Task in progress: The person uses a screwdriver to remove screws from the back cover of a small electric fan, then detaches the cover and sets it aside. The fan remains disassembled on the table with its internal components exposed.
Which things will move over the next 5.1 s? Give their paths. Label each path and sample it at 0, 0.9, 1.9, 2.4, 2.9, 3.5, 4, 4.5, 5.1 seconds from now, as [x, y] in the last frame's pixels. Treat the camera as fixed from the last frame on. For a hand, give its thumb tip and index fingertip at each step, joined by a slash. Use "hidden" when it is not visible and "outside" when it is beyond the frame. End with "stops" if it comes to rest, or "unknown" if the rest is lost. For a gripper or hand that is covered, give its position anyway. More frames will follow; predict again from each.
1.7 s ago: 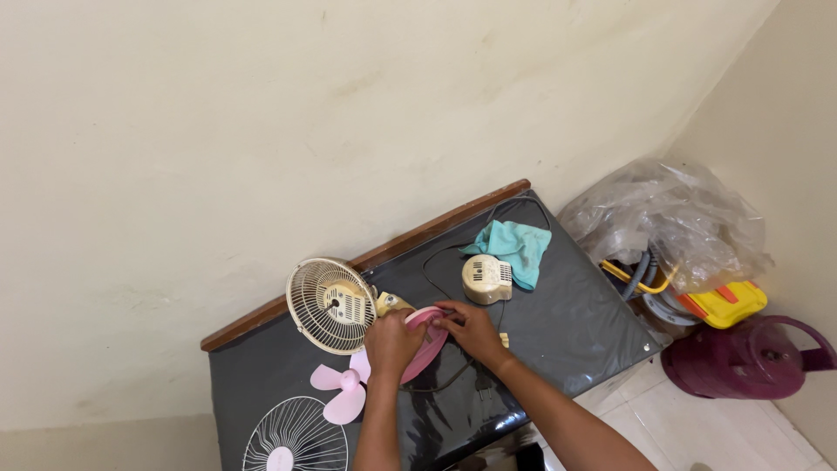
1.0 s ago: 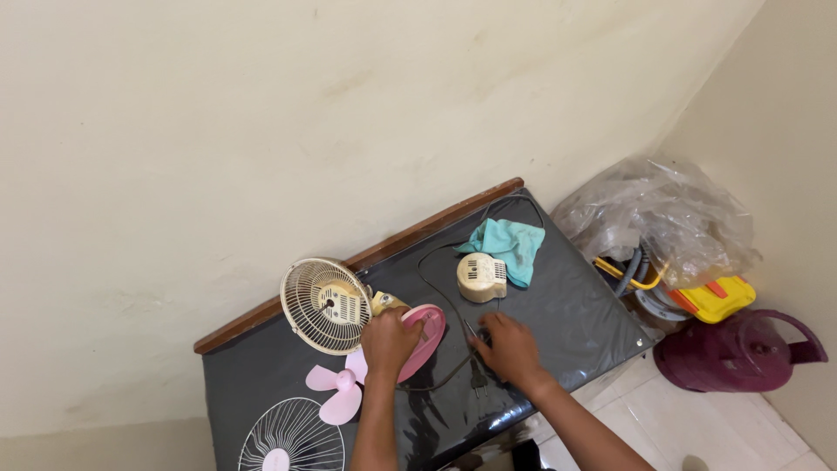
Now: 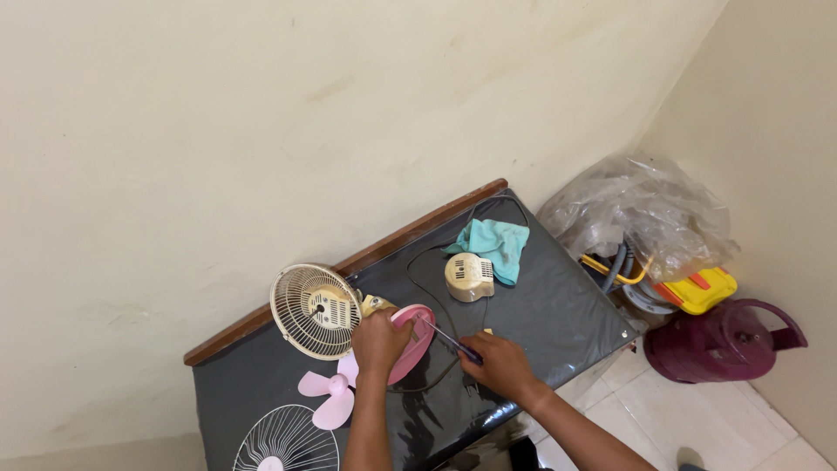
right hand: [461, 355]/[461, 345] [457, 353]/[457, 343] [457, 348]/[458, 341] [453, 355]/[457, 338] [454, 352]/[456, 338] [451, 352]/[458, 340] [451, 341]/[455, 346] stops

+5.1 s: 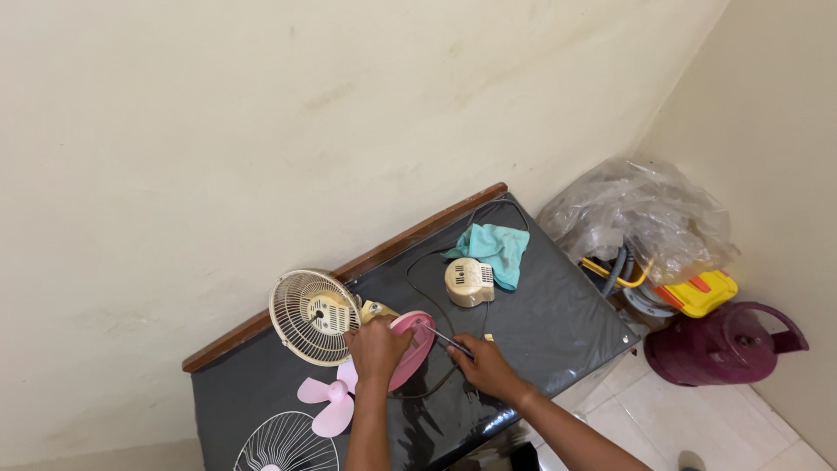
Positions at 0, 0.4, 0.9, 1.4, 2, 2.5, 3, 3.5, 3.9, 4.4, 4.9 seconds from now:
left hand: [412, 330]/[399, 325] [415, 327]/[397, 328] [414, 328]/[396, 328] [415, 334]/[397, 328] [414, 332]/[397, 328] [412, 331]/[400, 328] [412, 334]/[401, 326] [413, 335]/[397, 299] [414, 335]/[398, 295] [412, 337]/[400, 329] [410, 337]/[397, 334]
right hand: [449, 350]/[451, 349] [450, 347]/[451, 353] [450, 347]/[459, 342] [448, 350]/[452, 342] [452, 344]/[462, 336] [447, 343]/[461, 330] [451, 336]/[461, 335] [453, 341]/[460, 335] [454, 350]/[459, 334] [450, 341]/[457, 339] [452, 337]/[462, 331]

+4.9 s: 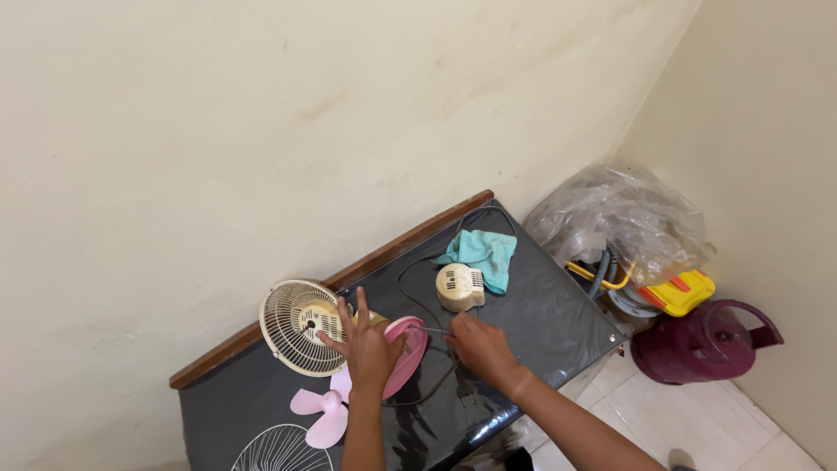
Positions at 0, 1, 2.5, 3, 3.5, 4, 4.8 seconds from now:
blue-handled screwdriver: [442, 332] [450, 338] [507, 337] stops
left hand: [405, 340]/[392, 338] [410, 336]/[396, 329] [399, 344]/[386, 312] [399, 345]/[387, 315] [401, 347]/[390, 318] [404, 343]/[387, 312] [405, 342]/[390, 311]
right hand: [446, 338]/[456, 331] [450, 338]/[455, 341] [472, 362]/[471, 360] [467, 363]/[462, 351] [431, 349]/[429, 343] [429, 345]/[426, 340] [427, 343]/[433, 332]

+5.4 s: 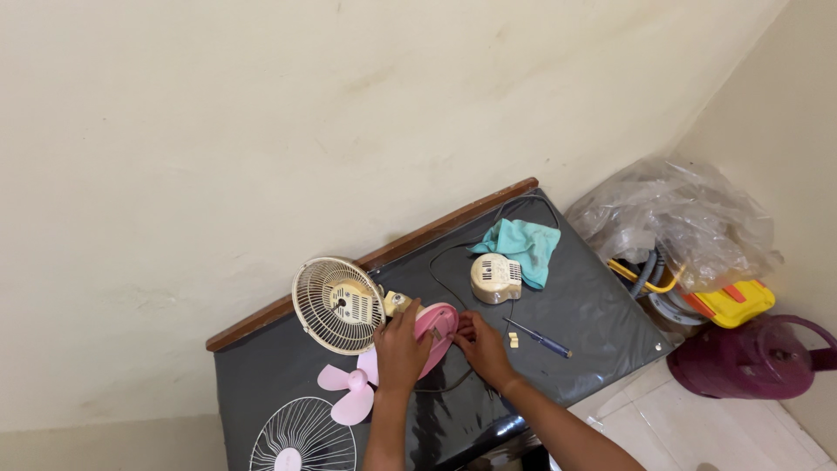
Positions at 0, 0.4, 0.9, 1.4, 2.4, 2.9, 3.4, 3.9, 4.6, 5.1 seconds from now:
small cream fan with pink base: [394, 305] [394, 303] [392, 306] [393, 311] [381, 335] [377, 337] [387, 336] [392, 334] [406, 329] [409, 328]
left hand: [429, 333]/[417, 300] [428, 333]/[415, 300] [419, 348]/[402, 310] [414, 350]/[403, 333] [373, 372]/[370, 349] [366, 371]/[359, 346] [383, 368]/[378, 347] [388, 365]/[387, 348] [430, 367]/[418, 348] [439, 362]/[424, 343]
right hand: [450, 336]/[458, 319] [454, 338]/[460, 313] [528, 354]/[537, 320] [482, 364]/[488, 330] [418, 362]/[422, 338] [409, 365]/[408, 338] [426, 355]/[425, 335] [432, 354]/[431, 337] [457, 357]/[452, 335] [472, 354]/[467, 327]

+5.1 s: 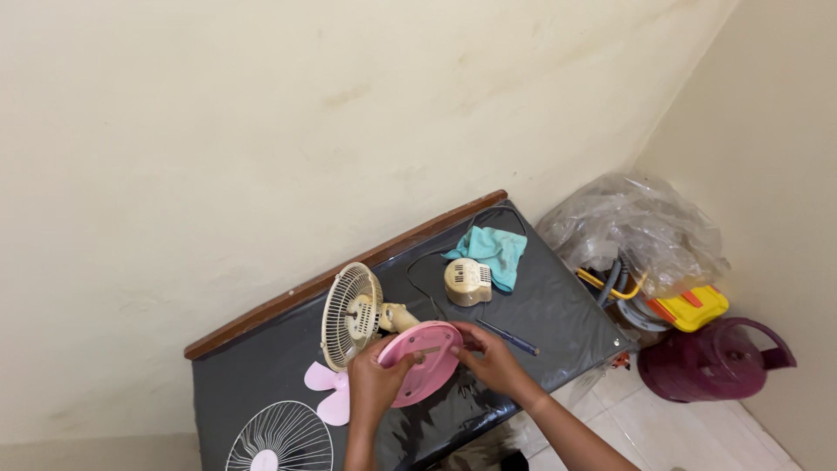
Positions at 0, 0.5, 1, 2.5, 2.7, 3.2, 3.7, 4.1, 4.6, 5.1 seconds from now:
small cream fan with pink base: [391, 326] [393, 324] [388, 322] [389, 312] [389, 311] [390, 313] [386, 312] [387, 314] [384, 317] [375, 321]
left hand: [419, 356]/[405, 339] [412, 350]/[399, 337] [410, 345]/[399, 337] [419, 330]/[402, 320] [419, 330]/[404, 321] [422, 332]/[404, 321] [411, 329]/[396, 321] [405, 334]/[395, 323] [396, 336]/[387, 322] [379, 338]/[373, 326]
right hand: [451, 350]/[447, 325] [446, 341]/[440, 329] [445, 334]/[448, 322] [444, 309]/[447, 309] [445, 309]/[441, 309] [446, 309]/[444, 308] [438, 317]/[440, 309] [436, 321]/[430, 307] [429, 326]/[433, 299] [415, 323]/[418, 305]

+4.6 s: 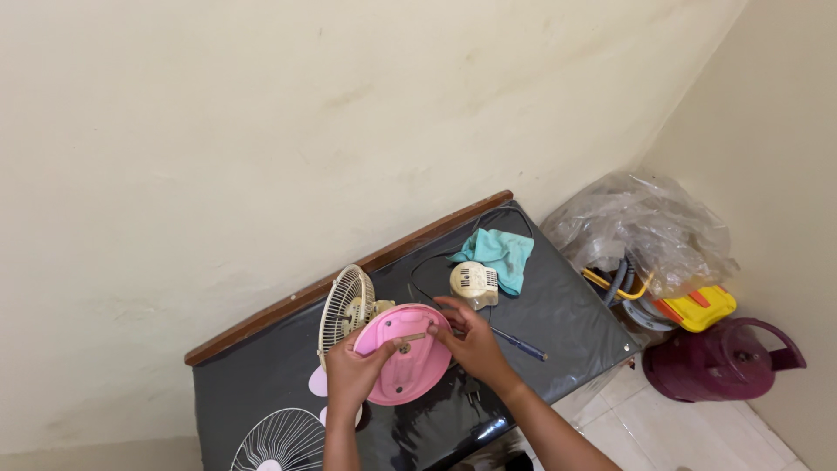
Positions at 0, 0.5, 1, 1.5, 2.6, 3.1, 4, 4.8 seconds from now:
left hand: [398, 341]/[388, 327] [380, 343]/[374, 331] [379, 345]/[372, 329] [400, 341]/[391, 328] [409, 344]/[397, 332] [408, 341]/[397, 326] [392, 336]/[384, 322] [367, 330]/[363, 318]
right hand: [432, 331]/[436, 302] [418, 328]/[420, 309] [417, 334]/[418, 313] [432, 336]/[435, 322] [444, 331]/[447, 324] [440, 331]/[442, 320] [464, 312]/[452, 309] [403, 327]/[408, 319]

